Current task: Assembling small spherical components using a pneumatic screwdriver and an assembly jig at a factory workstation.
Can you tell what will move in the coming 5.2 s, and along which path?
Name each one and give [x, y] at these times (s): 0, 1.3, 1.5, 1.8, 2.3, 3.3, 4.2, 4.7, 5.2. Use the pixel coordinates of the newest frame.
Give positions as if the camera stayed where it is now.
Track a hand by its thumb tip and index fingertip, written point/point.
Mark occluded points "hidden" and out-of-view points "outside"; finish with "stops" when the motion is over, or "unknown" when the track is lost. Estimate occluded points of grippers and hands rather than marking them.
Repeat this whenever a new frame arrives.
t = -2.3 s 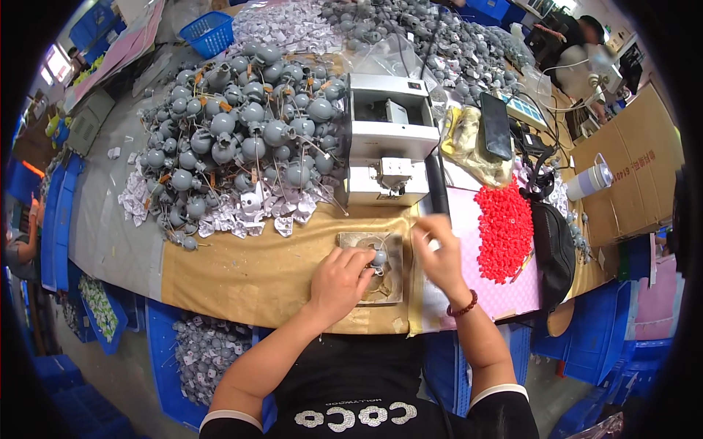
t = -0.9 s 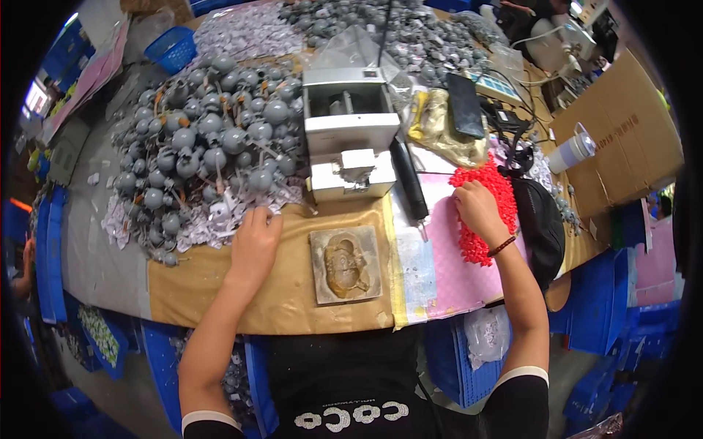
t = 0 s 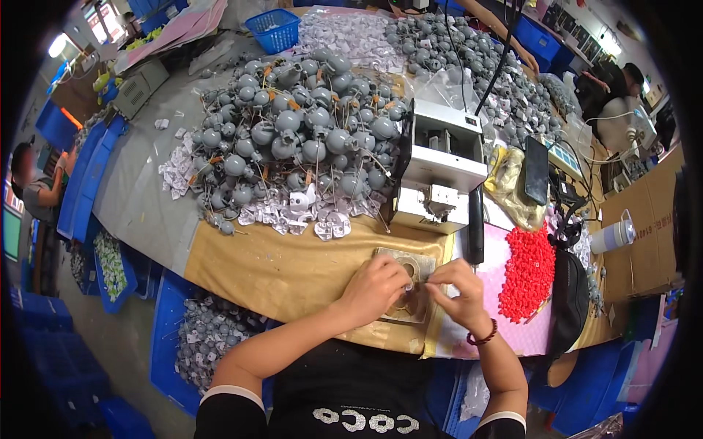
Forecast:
grey ball assembly with cord: hidden hidden [334, 74] [345, 184] [352, 207] [370, 313] [382, 298] [385, 289] [439, 290]
left hand: [399, 295]/[404, 283] [344, 59]/[340, 67] [353, 107]/[353, 120] [369, 243]/[367, 237] [379, 262]/[364, 219] [383, 322]/[374, 297] [390, 309]/[386, 286] [382, 301]/[397, 278] [386, 298]/[400, 281]
right hand: [430, 287]/[435, 283] [433, 278]/[437, 262] [440, 273]/[440, 257] [370, 236]/[366, 204] [388, 259]/[370, 234] [411, 300]/[406, 291] [409, 304]/[403, 284] [413, 306]/[405, 290] [440, 300]/[440, 286]

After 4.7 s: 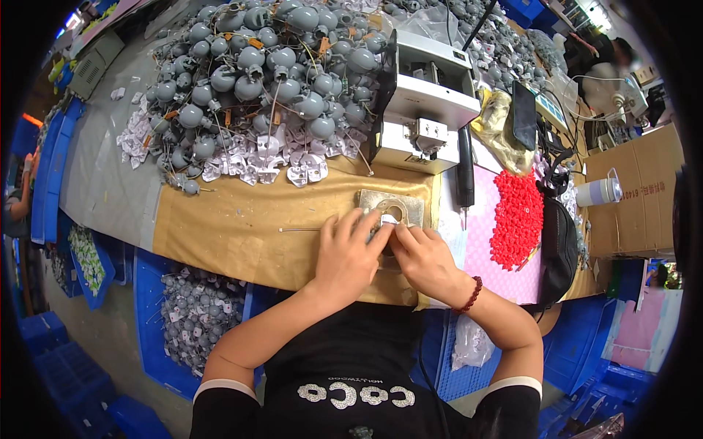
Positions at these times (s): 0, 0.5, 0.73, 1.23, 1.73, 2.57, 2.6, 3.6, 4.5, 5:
black powered screwdriver: [465, 167] [465, 167] [465, 167] [465, 167] [465, 167] [522, 133] [537, 148] [486, 163] [488, 178] [478, 209]
grey ball assembly with cord: [371, 237] [430, 236] [443, 220] [436, 209] [393, 215] [389, 230] [390, 231] [393, 223] stops
left hand: [369, 251]/[384, 223] [372, 247]/[387, 227] [371, 247]/[386, 228] [378, 247]/[385, 228] [376, 248]/[383, 232] [381, 237]/[387, 215] stops
right hand: [403, 254]/[393, 237] [430, 246]/[430, 231] [434, 225]/[440, 215] [431, 221]/[424, 200] [388, 227]/[401, 212] [485, 161]/[525, 141] [487, 159]/[531, 136] [407, 192]/[448, 129] [404, 204]/[444, 150] [390, 222]/[428, 168]

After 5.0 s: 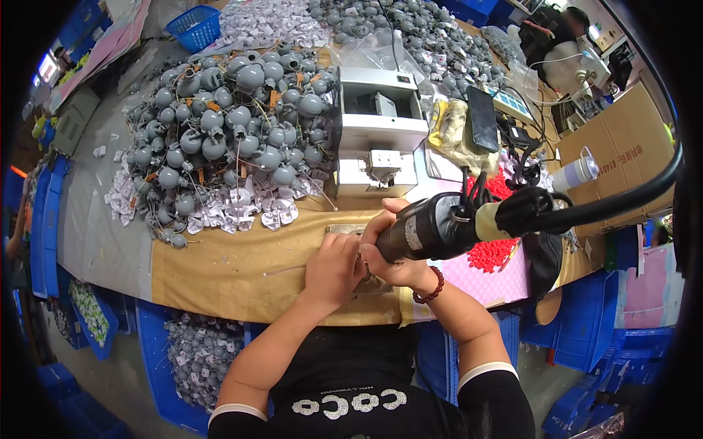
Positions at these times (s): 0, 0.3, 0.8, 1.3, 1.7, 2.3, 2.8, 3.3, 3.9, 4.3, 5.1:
black powered screwdriver: [428, 229] [429, 242] [454, 159] [430, 179] stops
grey ball assembly with cord: hidden hidden hidden hidden hidden hidden hidden hidden hidden outside [256, 67]
small white plastic plate: hidden hidden hidden hidden hidden hidden [297, 260] [356, 254] stops
left hand: [358, 261]/[358, 246] [359, 261]/[358, 243] [360, 261]/[359, 239] [359, 265]/[360, 251] [214, 316]/[212, 302] [265, 234]/[263, 223] [297, 269]/[294, 258] [356, 263]/[351, 240] [307, 117]/[310, 92] outside [260, 63]/[255, 42]
right hand: [356, 252]/[377, 201] [356, 257]/[373, 208] [433, 174]/[444, 162] [371, 234]/[373, 230] [429, 233]/[429, 228] [471, 218]/[467, 216] [467, 219]/[461, 211] [363, 266]/[364, 257] [374, 259]/[372, 241] [414, 231]/[413, 218] [411, 223]/[408, 216]

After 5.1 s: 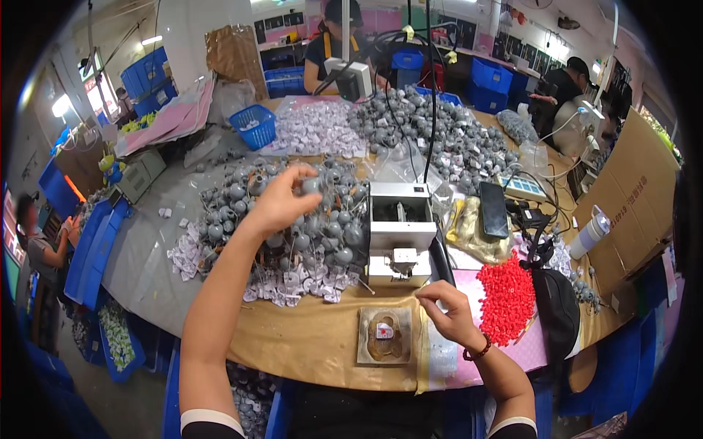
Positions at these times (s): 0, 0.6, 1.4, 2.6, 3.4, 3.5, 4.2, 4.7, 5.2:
grey ball assembly with cord: [311, 187] [365, 277] [367, 356] hidden [361, 335] [409, 328] [406, 323] [366, 341] [370, 341]
small grey ball with cord: hidden [394, 283] [345, 306] stops
left hand: [314, 185]/[309, 168] [359, 296]/[368, 259] [376, 363]/[377, 354] [371, 352]/[375, 344] [374, 350]/[379, 330] [375, 349]/[379, 331] [367, 345]/[376, 329] [373, 336]/[372, 332] [374, 339]/[372, 336]
right hand: [421, 302]/[419, 297] [400, 300]/[405, 263] [392, 342]/[386, 333] [391, 350]/[389, 341] [405, 340]/[394, 331] [406, 336]/[398, 324] [397, 328]/[398, 319] [388, 343]/[387, 333] [389, 340]/[391, 334]

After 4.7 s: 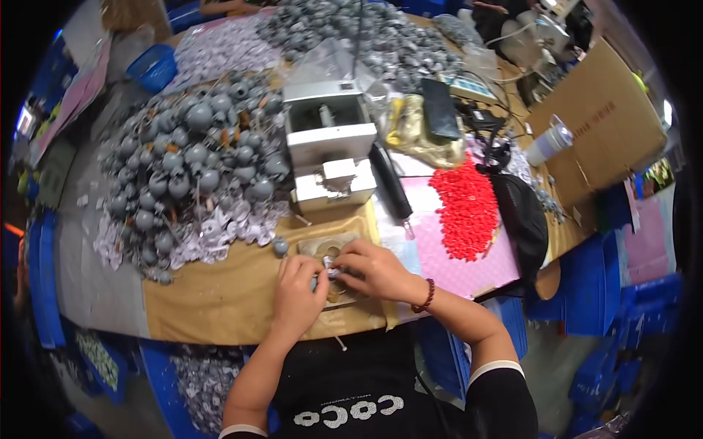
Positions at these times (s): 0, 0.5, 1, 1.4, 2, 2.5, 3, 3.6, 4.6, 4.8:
black powered screwdriver: [390, 183] [390, 183] [390, 183] [390, 183] [390, 183] [390, 183] [390, 183] [390, 183] [473, 154] [428, 106]
grey ball assembly with cord: [316, 282] [320, 281] [316, 284] [308, 284] [314, 282] [367, 262] [356, 246] [337, 251] stops
left hand: [322, 274]/[319, 270] [325, 278]/[321, 274] [327, 277]/[323, 275] [323, 281]/[322, 273] [319, 280]/[316, 267] [329, 287]/[332, 267] [329, 288]/[331, 268] [331, 282]/[331, 267] [334, 273]/[330, 258] [337, 271]/[333, 254]
right hand: [342, 278]/[338, 267] [342, 275]/[343, 267] [343, 277]/[338, 267] [345, 275]/[339, 267] [349, 285]/[337, 270] [368, 270]/[359, 255] [355, 260]/[349, 243] [336, 264]/[340, 238] [412, 162]/[452, 115] [354, 137]/[375, 88]

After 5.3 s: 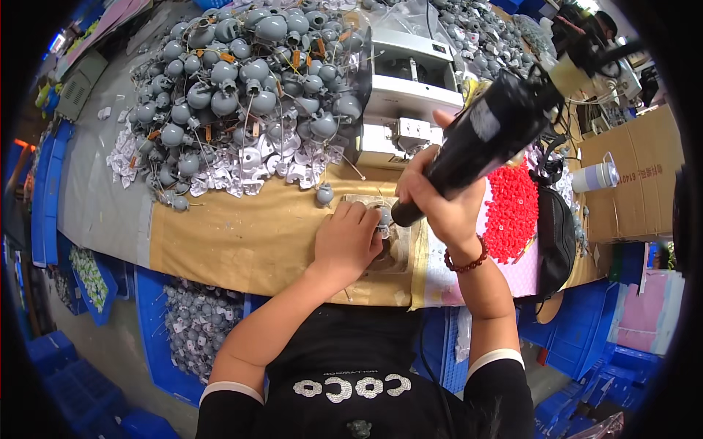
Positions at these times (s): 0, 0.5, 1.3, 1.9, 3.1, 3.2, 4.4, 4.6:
black powered screwdriver: [478, 143] [476, 174] [459, 210] [449, 157] [456, 158] stops
left hand: [374, 237]/[376, 218] [374, 236]/[375, 219] [373, 233]/[374, 216] [373, 242]/[374, 222] [292, 195]/[301, 176] [295, 188]/[305, 171] [374, 238]/[377, 215] [327, 198]/[336, 175]
right hand: [400, 177]/[427, 110] [390, 207]/[414, 143] [375, 227]/[398, 178] [445, 173]/[456, 150] [491, 203]/[488, 199] [491, 203]/[488, 198] [384, 237]/[387, 232] [380, 244]/[379, 235]

